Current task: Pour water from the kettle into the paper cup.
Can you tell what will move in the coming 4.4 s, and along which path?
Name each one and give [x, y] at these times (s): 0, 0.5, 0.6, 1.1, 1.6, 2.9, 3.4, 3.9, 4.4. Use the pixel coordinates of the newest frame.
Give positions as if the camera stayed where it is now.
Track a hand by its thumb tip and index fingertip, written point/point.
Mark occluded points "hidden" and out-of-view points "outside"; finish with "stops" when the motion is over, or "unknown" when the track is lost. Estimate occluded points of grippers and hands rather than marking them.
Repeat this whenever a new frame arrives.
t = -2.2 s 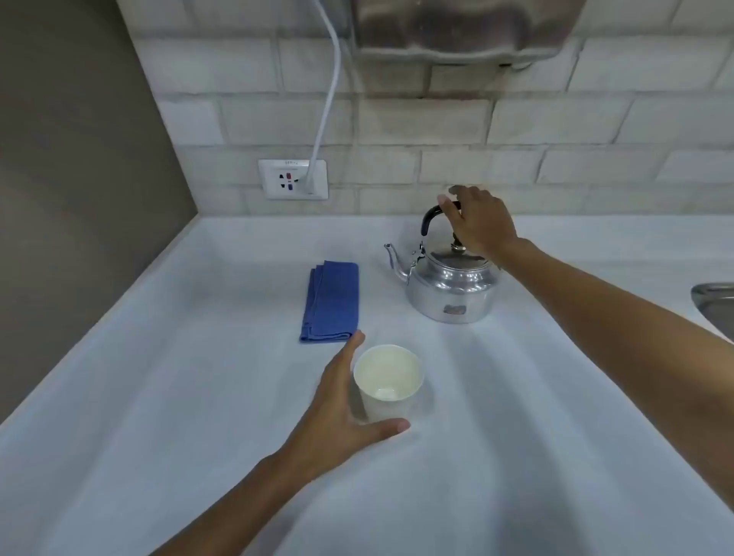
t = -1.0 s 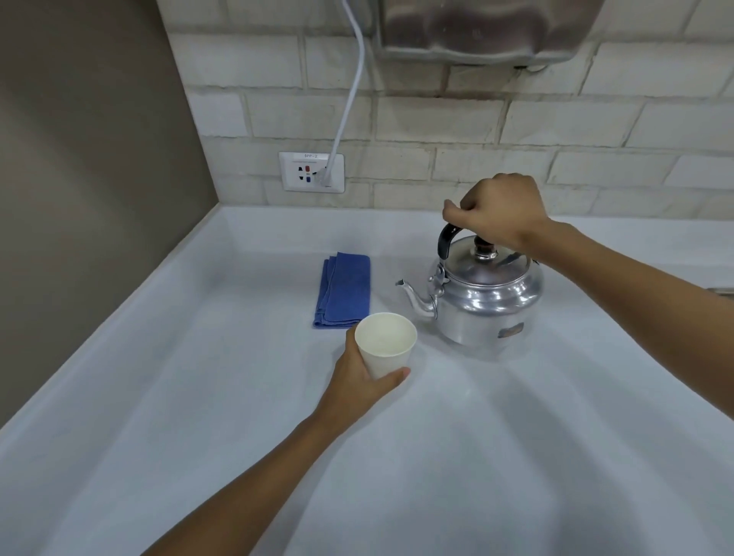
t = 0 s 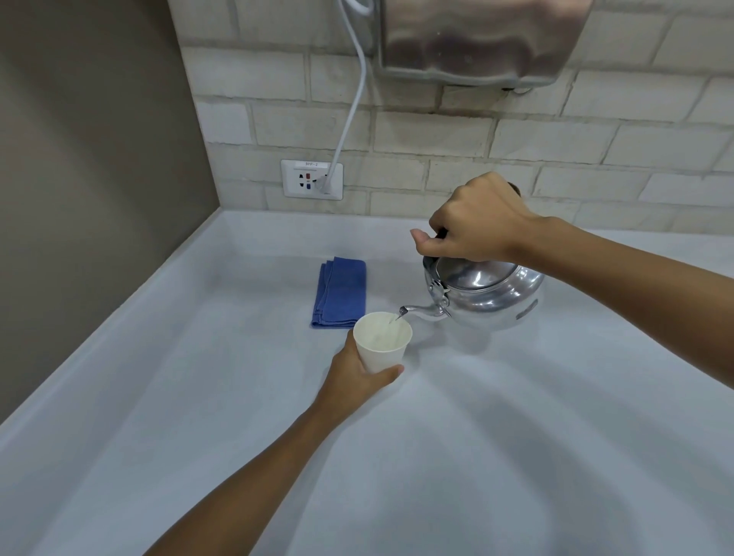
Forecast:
silver kettle with black handle: [485, 281] [488, 277] [488, 277] [492, 274] [494, 271] [499, 266] [499, 268] [489, 276] [473, 291]
right hand: [421, 226]/[469, 233] [422, 224]/[470, 228] [423, 224]/[472, 229] [422, 220]/[473, 222] [421, 218]/[472, 217] [425, 208]/[478, 211] [423, 209]/[477, 213] [424, 215]/[475, 220] [460, 203]/[487, 225]

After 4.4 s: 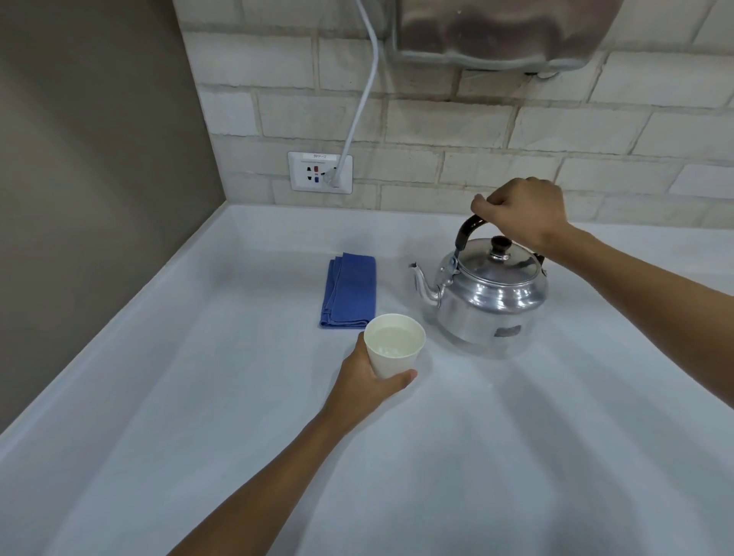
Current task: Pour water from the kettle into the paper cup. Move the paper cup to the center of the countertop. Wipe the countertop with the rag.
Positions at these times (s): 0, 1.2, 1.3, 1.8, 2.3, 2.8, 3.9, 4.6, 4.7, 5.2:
silver kettle with black handle: [491, 292] [466, 278] stops
folded blue rag: [349, 291] [349, 291] [349, 291] [349, 291] [352, 291] [340, 343] [295, 463] [290, 478] [288, 477] [421, 495]
left hand: [418, 373]/[386, 330] [416, 376]/[384, 330] [412, 387]/[387, 331] [347, 314]/[343, 285] [378, 280]/[367, 261] [359, 338]/[377, 312] [328, 446]/[335, 406] [313, 462]/[318, 418] [320, 461]/[319, 422] [435, 463]/[425, 408]
right hand: [479, 198]/[508, 223] [452, 207]/[468, 198] [446, 254]/[461, 234] [459, 368]/[464, 337] [456, 367]/[462, 335] [452, 368]/[461, 336] [453, 372]/[464, 341] [454, 372]/[464, 341] [454, 371]/[463, 341] [485, 371]/[498, 342]

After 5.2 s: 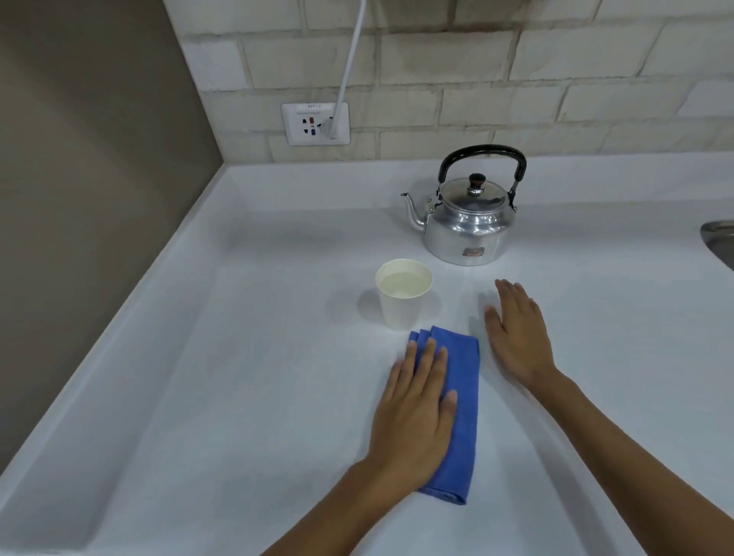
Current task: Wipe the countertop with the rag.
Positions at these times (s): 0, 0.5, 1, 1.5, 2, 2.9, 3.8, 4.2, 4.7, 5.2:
folded blue rag: [437, 413] [435, 412] [515, 319] [459, 325] [537, 319] [526, 352] [466, 400] [416, 424] [344, 343] [337, 325]
left hand: [448, 385]/[436, 339] [356, 328]/[343, 296] [357, 328]/[343, 296] [356, 330]/[346, 298] [357, 329]/[343, 296] [357, 331]/[343, 299] [499, 377]/[477, 332] [439, 405]/[422, 375] [362, 319]/[347, 288] [359, 311]/[361, 278]
right hand: [491, 306]/[503, 278] [411, 387]/[429, 352] [494, 298]/[513, 270] [431, 310]/[425, 277] [522, 301]/[526, 273] [504, 332]/[516, 300] [504, 314]/[511, 288] [502, 316]/[509, 290] [500, 314]/[509, 289] [499, 310]/[511, 287]

